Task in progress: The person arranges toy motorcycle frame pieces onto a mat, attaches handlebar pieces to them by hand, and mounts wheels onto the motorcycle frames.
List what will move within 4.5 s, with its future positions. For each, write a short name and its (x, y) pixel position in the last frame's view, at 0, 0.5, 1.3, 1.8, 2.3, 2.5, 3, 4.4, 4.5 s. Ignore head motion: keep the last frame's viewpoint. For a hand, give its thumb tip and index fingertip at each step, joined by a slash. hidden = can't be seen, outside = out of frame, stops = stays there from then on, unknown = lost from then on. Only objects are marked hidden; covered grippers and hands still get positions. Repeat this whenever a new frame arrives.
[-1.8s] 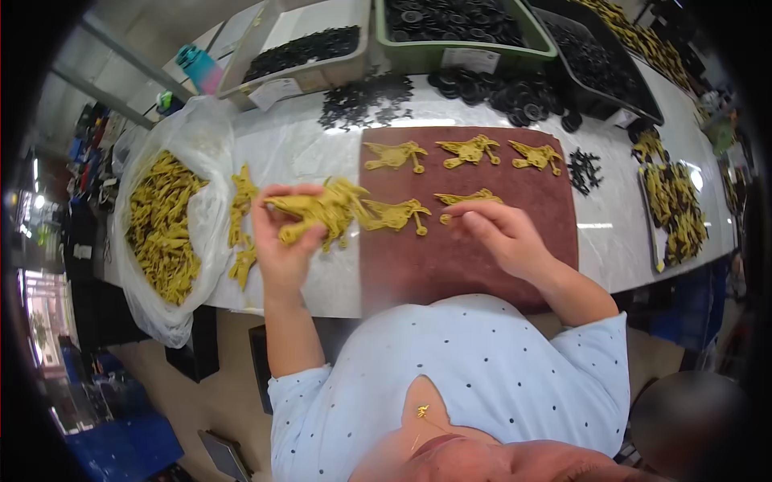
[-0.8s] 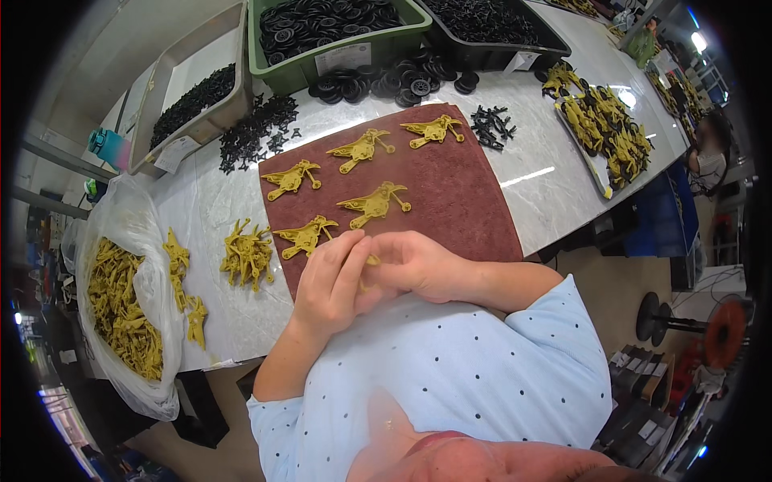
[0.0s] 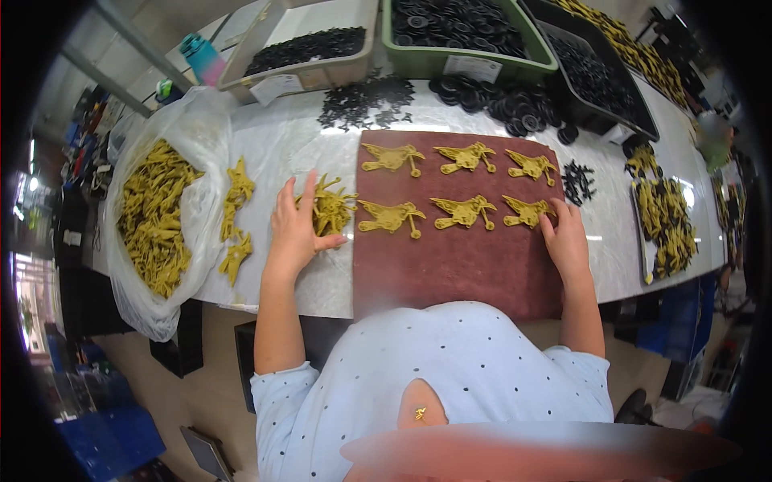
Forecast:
bunch of yellow motorcycle frames: (329, 206) (317, 193) (321, 196) (314, 200) stops
yellow motorcycle frame: hidden hidden hidden (390, 241) (382, 283) (384, 279) (397, 270) hidden hidden
left hand: (340, 232)/(311, 177) (295, 171)/(265, 153) (318, 205)/(302, 174) (398, 269)/(366, 219) (404, 314)/(387, 259) (404, 307)/(384, 256) (321, 234)/(286, 218) (401, 301)/(381, 257) (405, 311)/(390, 267)
right hand: (545, 215)/(555, 201) (547, 217)/(558, 198) (424, 250)/(411, 228) (407, 269)/(404, 253) (390, 301)/(389, 296) (393, 296)/(393, 302) (417, 286)/(421, 279) (389, 292)/(380, 286) (396, 300)/(387, 295)

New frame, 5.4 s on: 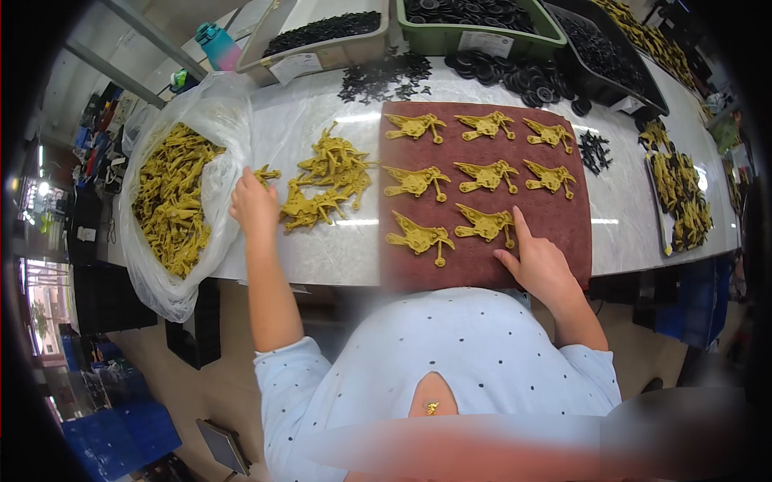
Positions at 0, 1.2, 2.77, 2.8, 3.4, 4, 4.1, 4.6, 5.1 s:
yellow motorcycle frame: (262, 177) (502, 233) (555, 238) stops
black toy handlebar: hidden hidden hidden hidden (594, 133) (596, 126) (597, 131) (572, 111) (559, 118)
left hand: (271, 187)/(246, 170) (505, 270)/(504, 195) (498, 233)/(509, 199) (506, 224)/(515, 191) (551, 189)/(545, 147) stops
right hand: (504, 256)/(521, 215) (497, 238)/(490, 255) (592, 190)/(587, 172) (600, 170)/(593, 159) (591, 143)/(589, 135) (593, 134)/(590, 129) (595, 130)/(592, 128) (572, 115)/(570, 116) (557, 126)/(558, 125)

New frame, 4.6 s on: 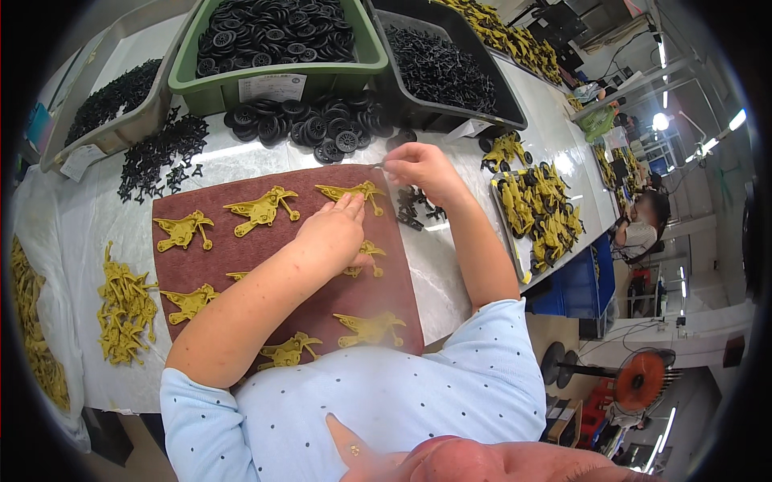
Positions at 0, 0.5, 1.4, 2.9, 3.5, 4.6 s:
black toy handlebar: (381, 165) (366, 174) stops
right hand: (388, 162)/(386, 162) (369, 177)/(371, 174) (399, 178)/(397, 169) (272, 185)/(275, 182) (273, 188)/(274, 182) (283, 179)/(286, 170)

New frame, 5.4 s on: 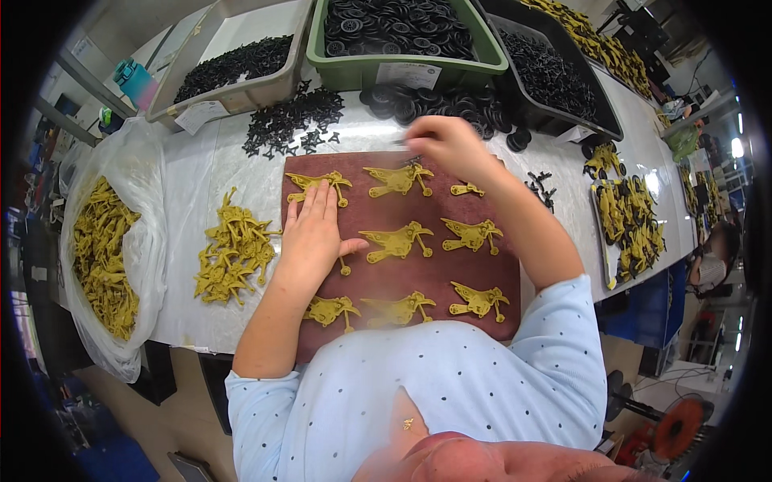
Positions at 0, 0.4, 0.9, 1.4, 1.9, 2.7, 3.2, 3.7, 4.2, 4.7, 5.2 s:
black toy handlebar: (407, 141) (328, 169) (326, 170) (324, 171) (331, 167) stops
black toy handlebar: hidden hidden hidden hidden hidden (502, 206) (489, 219) stops
black toy handlebar: hidden hidden hidden hidden hidden hidden hidden hidden hidden (523, 214) (531, 195)
left hand: (359, 242)/(330, 188) (360, 240)/(329, 188) (357, 226)/(327, 187) (355, 223)/(326, 187) (350, 227)/(322, 191) (465, 296)/(468, 243) unknown
right hand: (413, 145)/(408, 141) (329, 171)/(334, 167) (330, 173)/(334, 168) (320, 183)/(332, 171) (405, 152)/(401, 143) (496, 207)/(497, 194) (482, 224)/(479, 216) (485, 220)/(480, 214) (472, 224)/(481, 216) (520, 208)/(522, 199) (528, 202)/(534, 192)

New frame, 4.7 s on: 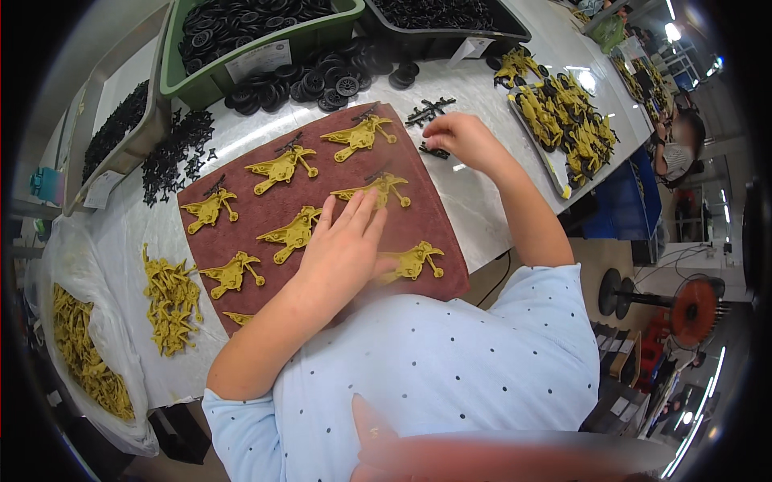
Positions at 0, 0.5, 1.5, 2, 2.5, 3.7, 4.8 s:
black toy handlebar: (434, 151) (437, 128) (325, 191) (301, 205) (301, 210) (310, 205) (310, 205)
black toy handlebar: hidden hidden hidden hidden hidden (247, 205) (230, 254)
left hand: (392, 265)/(379, 207) (330, 290)/(288, 238) (340, 288)/(309, 236) (343, 285)/(308, 237) (342, 282)/(307, 236) (294, 312)/(248, 273) (294, 300)/(250, 268)
right hand: (429, 145)/(429, 135) (437, 136)/(441, 124) (337, 186)/(332, 178) (308, 202)/(308, 195) (309, 203)/(309, 201) (273, 208)/(257, 203) (242, 247)/(228, 244)

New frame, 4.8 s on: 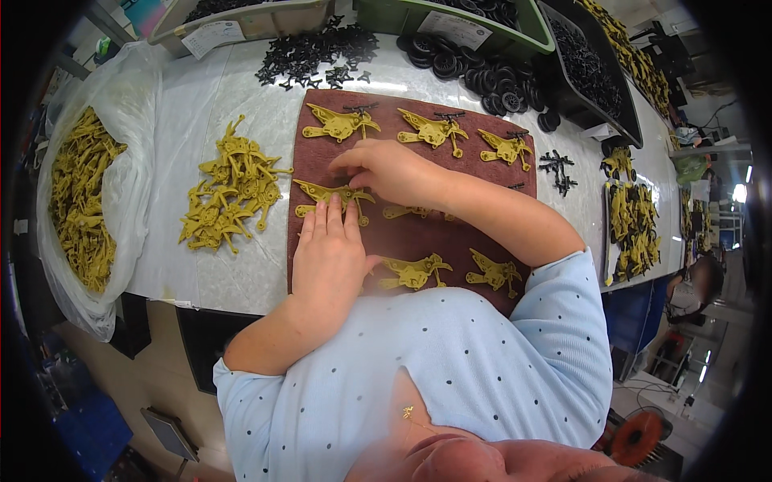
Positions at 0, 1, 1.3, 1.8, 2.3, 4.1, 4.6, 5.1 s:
black toy handlebar: hidden hidden hidden (539, 162) (530, 225) (500, 258) stops
left hand: (372, 257)/(347, 204) (374, 248)/(344, 202) (361, 246)/(339, 195) (465, 300)/(481, 262) (478, 302)/(485, 277) (477, 303)/(483, 276) (476, 302)/(484, 275) (413, 292)/(425, 262)
right hand: (352, 180)/(338, 169) (399, 151)/(391, 142) (555, 162)/(551, 155) (541, 172)/(541, 163) (517, 236)/(520, 219) (503, 261)/(506, 256) (527, 221)/(523, 214) (544, 155)/(548, 152)

